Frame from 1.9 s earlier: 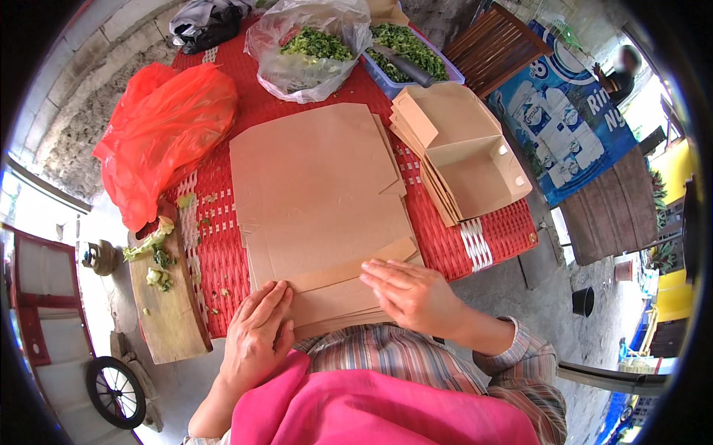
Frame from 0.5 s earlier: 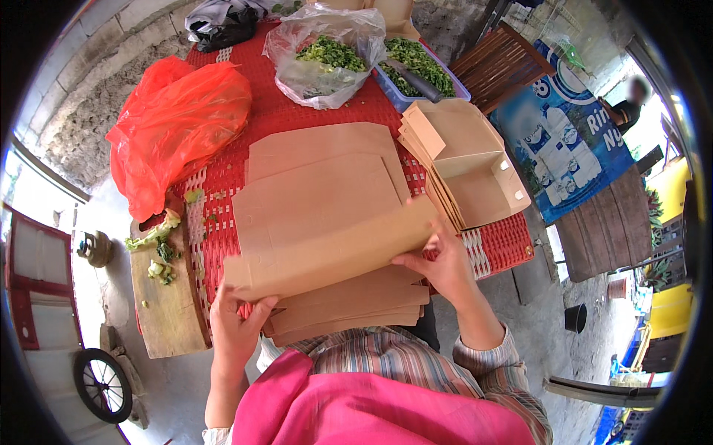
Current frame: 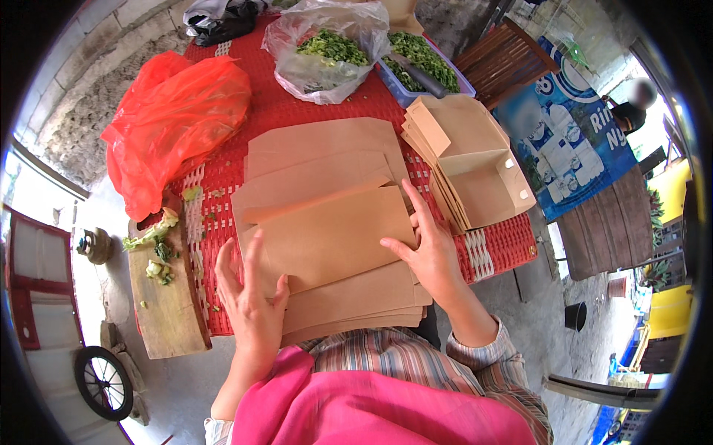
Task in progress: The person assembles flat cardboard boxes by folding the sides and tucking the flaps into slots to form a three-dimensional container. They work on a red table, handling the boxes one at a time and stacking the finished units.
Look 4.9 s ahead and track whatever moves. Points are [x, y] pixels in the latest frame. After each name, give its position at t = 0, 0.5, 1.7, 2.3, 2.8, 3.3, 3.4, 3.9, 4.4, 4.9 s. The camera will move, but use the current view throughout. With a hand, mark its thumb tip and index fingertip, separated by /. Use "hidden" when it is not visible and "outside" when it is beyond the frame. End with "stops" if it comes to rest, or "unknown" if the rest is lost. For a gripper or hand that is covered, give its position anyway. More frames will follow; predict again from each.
brown cardboard box blank: [323, 228] [326, 224] [330, 230] [350, 290] [333, 227] [332, 228] [333, 226] [335, 228] [333, 230] [341, 205]
left hand: [275, 282]/[254, 234] [322, 315]/[328, 278] [249, 281]/[236, 261] [285, 361]/[293, 342] [269, 284]/[243, 250] [300, 298]/[319, 271] [315, 313]/[328, 277] [316, 327]/[318, 287] [308, 310]/[304, 276] [292, 273]/[292, 253]
right hand: [384, 246]/[407, 183] [357, 308]/[341, 276] [409, 260]/[422, 221] [415, 299]/[395, 285] [399, 257]/[410, 214] [385, 280]/[366, 254] [372, 305]/[354, 279] [377, 305]/[364, 285] [411, 286]/[397, 268] [437, 265]/[445, 233]

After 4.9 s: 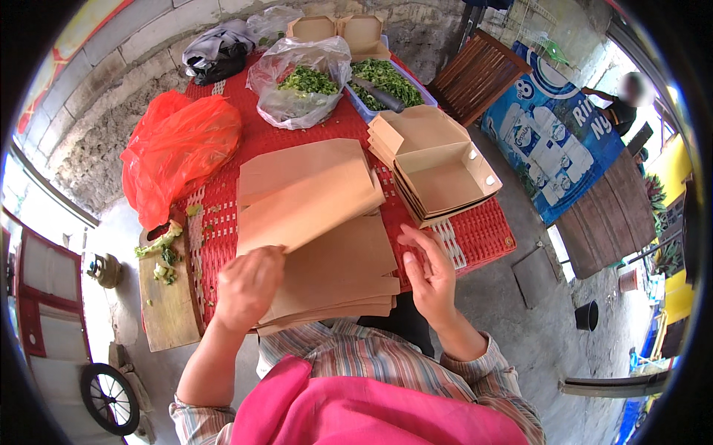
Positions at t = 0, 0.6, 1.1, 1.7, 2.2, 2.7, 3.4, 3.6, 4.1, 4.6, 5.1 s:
brown cardboard box blank: [312, 209] [262, 190] [314, 259] [306, 219] [302, 204] [308, 214] [304, 214] [305, 217] [276, 241] [283, 230] [283, 230]
left hand: [273, 268]/[273, 251] [241, 262]/[191, 242] [291, 318]/[295, 305] [290, 266]/[284, 229] [288, 264]/[285, 249] [283, 310]/[292, 283] [255, 298]/[257, 286] [264, 311]/[262, 298] [299, 311]/[303, 287] [311, 271]/[307, 257] [325, 295]/[337, 263]
right hand: [401, 256]/[404, 225] [339, 225]/[335, 208] [369, 296]/[351, 283] [356, 295]/[333, 284] [333, 253]/[317, 237] [357, 301]/[333, 280] [356, 274]/[337, 251] [306, 296]/[289, 279] [374, 282]/[363, 275] [372, 270]/[368, 247] [373, 271]/[357, 252]

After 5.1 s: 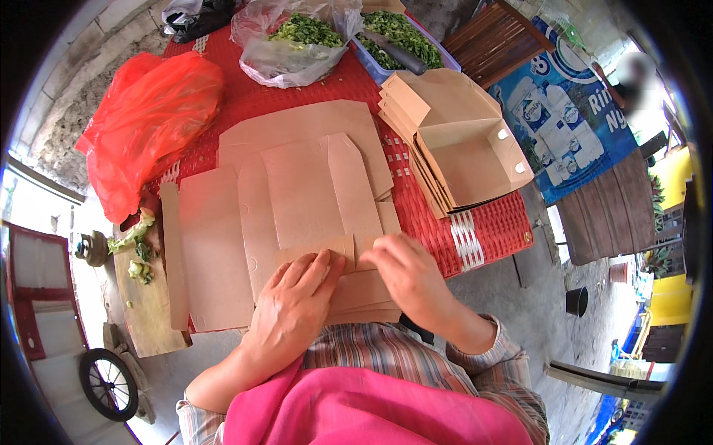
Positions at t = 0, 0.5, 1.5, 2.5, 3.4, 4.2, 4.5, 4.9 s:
brown cardboard box blank: [273, 217] [276, 218] [267, 233] [266, 211] [280, 214] [273, 214] [271, 217] [271, 236]
left hand: [324, 295]/[339, 259] [305, 320]/[307, 278] [261, 328]/[257, 315] [278, 283]/[265, 246] [227, 314]/[231, 294] [219, 306]/[209, 304] [225, 315]/[213, 310] [216, 357]/[180, 332]
right hand: [380, 266]/[363, 245] [356, 306]/[351, 269] [315, 316]/[287, 305] [314, 316]/[293, 284] [296, 336]/[261, 302] [295, 331]/[260, 299] [283, 333]/[254, 299] [289, 328]/[258, 303]

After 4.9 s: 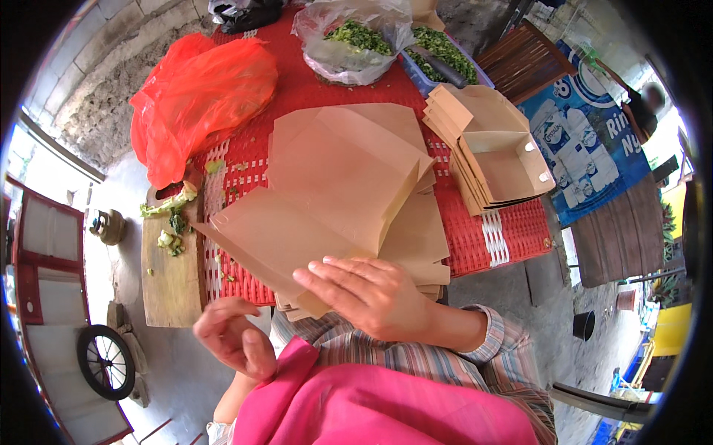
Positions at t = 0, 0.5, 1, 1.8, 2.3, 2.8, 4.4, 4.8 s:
brown cardboard box blank: [329, 211] [316, 212] [324, 208] [320, 213] [322, 214] [315, 215] [335, 213] [332, 216]
left hand: [252, 329]/[217, 301] [239, 270]/[242, 251] [354, 270]/[367, 241] [371, 244]/[373, 231] [358, 292]/[368, 259] [343, 303]/[351, 264] [287, 290]/[298, 271] [273, 314]/[277, 288]
right hand: [334, 303]/[308, 274] [418, 237]/[436, 186] [427, 268]/[409, 246] [422, 231]/[425, 218] [409, 281]/[400, 253] [389, 289]/[387, 257] [348, 298]/[323, 277] [331, 312]/[319, 282]

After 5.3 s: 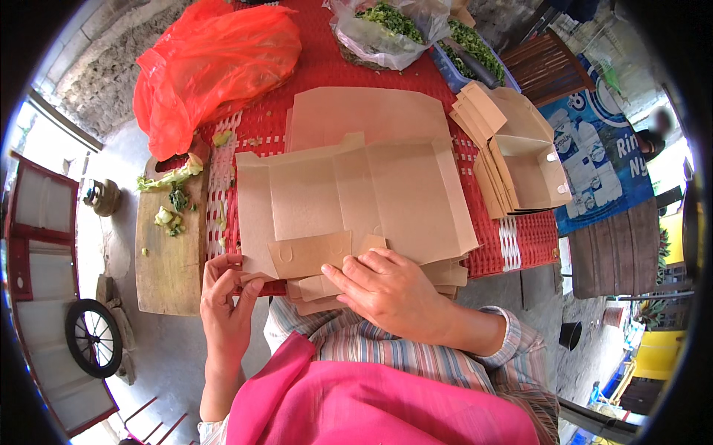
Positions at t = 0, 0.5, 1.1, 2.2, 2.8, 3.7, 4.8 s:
brown cardboard box blank: [354, 206] [356, 203] [369, 210] [350, 153] [358, 111] [267, 229] [290, 234]
left hand: [258, 284]/[257, 277] [256, 261]/[242, 261] [240, 252]/[230, 231] [337, 212]/[333, 214] [413, 293]/[416, 240] [359, 243]/[357, 243] [357, 242]/[354, 236]
right hand: [347, 302]/[329, 270] [345, 299]/[329, 267] [457, 281]/[462, 252] [373, 317]/[385, 272] [401, 256]/[432, 192] [397, 249]/[408, 234] [397, 250]/[400, 236]

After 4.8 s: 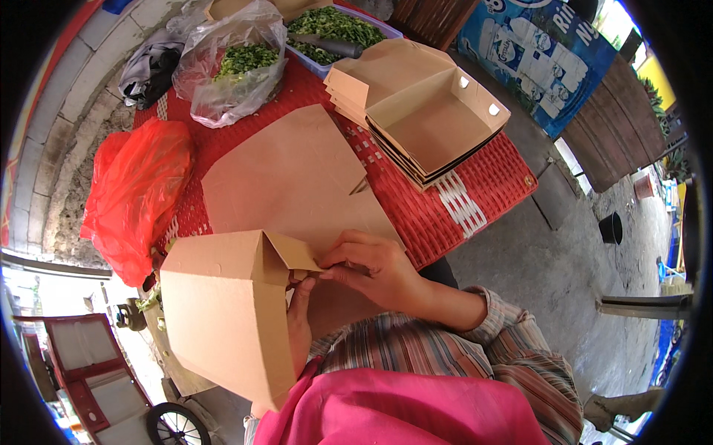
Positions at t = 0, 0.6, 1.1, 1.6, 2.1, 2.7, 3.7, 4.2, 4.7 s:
brown cardboard box blank: [234, 306] [234, 304] [230, 305] [241, 305] [239, 308] [250, 350] [261, 342] [243, 343] [240, 321]
left hand: [302, 281]/[297, 277] [308, 287]/[302, 277] [290, 283]/[287, 270] [297, 265]/[285, 247] [301, 273]/[281, 252] [302, 306]/[270, 277] [292, 292]/[279, 277] [308, 291]/[296, 276] [312, 292]/[299, 275]
right hand: [327, 278]/[323, 265] [328, 280]/[326, 269] [323, 281]/[321, 271] [327, 284]/[322, 275] [327, 292]/[326, 277] [319, 294]/[286, 247] [318, 288]/[292, 255] [307, 293]/[305, 278] [304, 269]/[299, 251]

